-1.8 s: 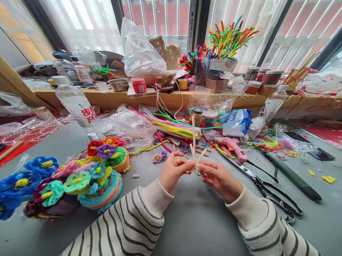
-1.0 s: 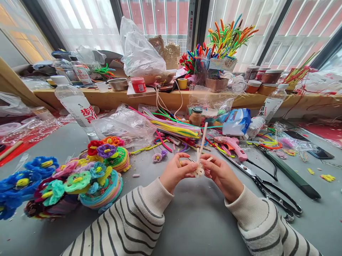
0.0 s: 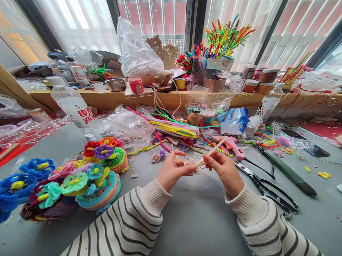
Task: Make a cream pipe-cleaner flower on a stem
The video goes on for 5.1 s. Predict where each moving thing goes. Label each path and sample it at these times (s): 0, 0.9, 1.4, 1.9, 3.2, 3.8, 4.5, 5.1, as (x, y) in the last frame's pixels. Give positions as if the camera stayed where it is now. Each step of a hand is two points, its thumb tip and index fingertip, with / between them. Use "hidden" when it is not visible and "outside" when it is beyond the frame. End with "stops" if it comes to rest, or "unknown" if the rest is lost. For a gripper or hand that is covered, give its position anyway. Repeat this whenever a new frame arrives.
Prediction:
right hand: (205, 157)/(205, 161) (200, 162)/(198, 161) (206, 157)/(201, 161) (205, 157)/(202, 158) (202, 168)/(193, 164) (198, 164)/(199, 167) (199, 162)/(195, 166) (202, 164)/(195, 160)

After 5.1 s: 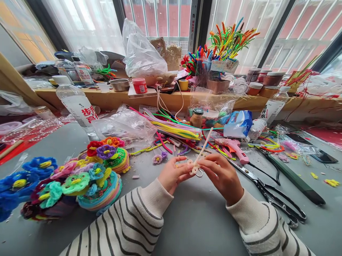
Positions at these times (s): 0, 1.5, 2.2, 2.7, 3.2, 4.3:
right hand: (205, 167)/(198, 163) (198, 166)/(196, 169) (199, 168)/(195, 165) (196, 165)/(197, 168) (200, 165)/(197, 166) (205, 163)/(204, 162)

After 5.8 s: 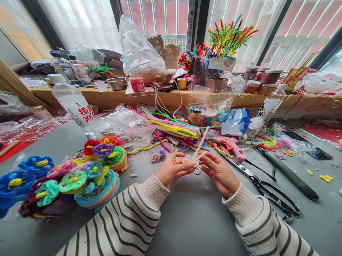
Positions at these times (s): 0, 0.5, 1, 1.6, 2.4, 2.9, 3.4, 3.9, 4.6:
cream pipe-cleaner flower: (192, 161) (195, 166) (194, 163) (193, 161) (195, 165) (195, 166) (196, 168) (194, 167) (193, 166)
right hand: (203, 157)/(200, 156) (202, 160)/(203, 158) (202, 163)/(200, 160) (201, 168)/(192, 163) (200, 162)/(199, 165) (203, 160)/(199, 165) (201, 163)/(197, 168) (206, 165)/(200, 160) (202, 165)/(198, 164)

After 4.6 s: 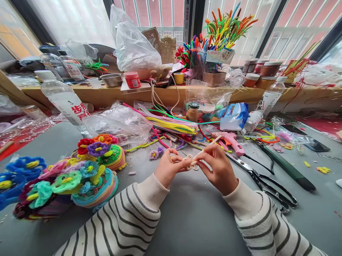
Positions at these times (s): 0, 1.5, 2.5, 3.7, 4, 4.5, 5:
cream pipe-cleaner flower: (191, 162) (190, 159) (190, 160) (191, 162) (193, 162) (193, 163) (190, 154)
left hand: (192, 161)/(178, 155) (191, 159)/(176, 154) (190, 164)/(186, 163) (195, 164)/(181, 154) (194, 162)/(181, 154) (193, 162)/(180, 155) (187, 152)/(180, 146)
right hand: (200, 161)/(196, 160) (200, 160)/(194, 155) (194, 160)/(192, 165) (197, 160)/(195, 166) (198, 158)/(197, 165) (197, 159)/(196, 165) (202, 154)/(204, 158)

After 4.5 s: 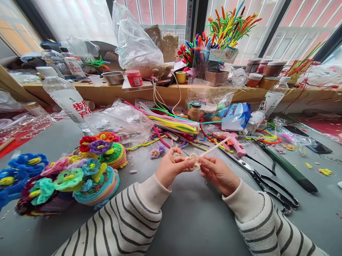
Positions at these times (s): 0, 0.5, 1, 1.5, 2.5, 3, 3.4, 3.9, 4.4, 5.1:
cream pipe-cleaner flower: (194, 162) (192, 154) (188, 156) (191, 158) (191, 159) (195, 162) (193, 161) (194, 158) (193, 165) (194, 167)
left hand: (195, 161)/(181, 154) (189, 151)/(182, 145) (190, 154)/(179, 146) (188, 149)/(192, 155) (194, 159)/(192, 163) (199, 165)/(195, 166) (195, 159)/(195, 163) (197, 158)/(197, 159) (200, 166)/(196, 167) (200, 168)/(194, 169)
right hand: (199, 159)/(197, 164) (204, 154)/(206, 157) (202, 158)/(201, 149) (203, 163)/(196, 160) (200, 164)/(198, 162) (199, 163)/(204, 170) (202, 160)/(201, 165) (199, 157)/(196, 161) (200, 156)/(201, 166) (199, 159)/(195, 166)

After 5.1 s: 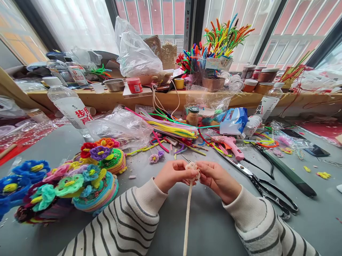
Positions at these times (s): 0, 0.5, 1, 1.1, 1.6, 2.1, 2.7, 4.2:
cream pipe-cleaner flower: (192, 171) (192, 172) (193, 164) (192, 164) (199, 159) (183, 148) (176, 149) (178, 151)
small silver scissors: (188, 159) (188, 159) (188, 159) (188, 159) (188, 159) (188, 159) (192, 167) (201, 170)
left hand: (198, 173)/(192, 174) (197, 174)/(192, 175) (197, 171)/(197, 169) (198, 172)/(196, 170) (196, 169)/(199, 172) (190, 162)/(189, 161) (181, 152)/(182, 153) (183, 154)/(183, 156)
right hand: (197, 164)/(194, 171) (197, 166)/(194, 172) (200, 159)/(195, 165) (200, 160)/(195, 165) (205, 154)/(202, 159) (186, 175)/(189, 179) (191, 171)/(195, 186) (205, 174)/(205, 174)

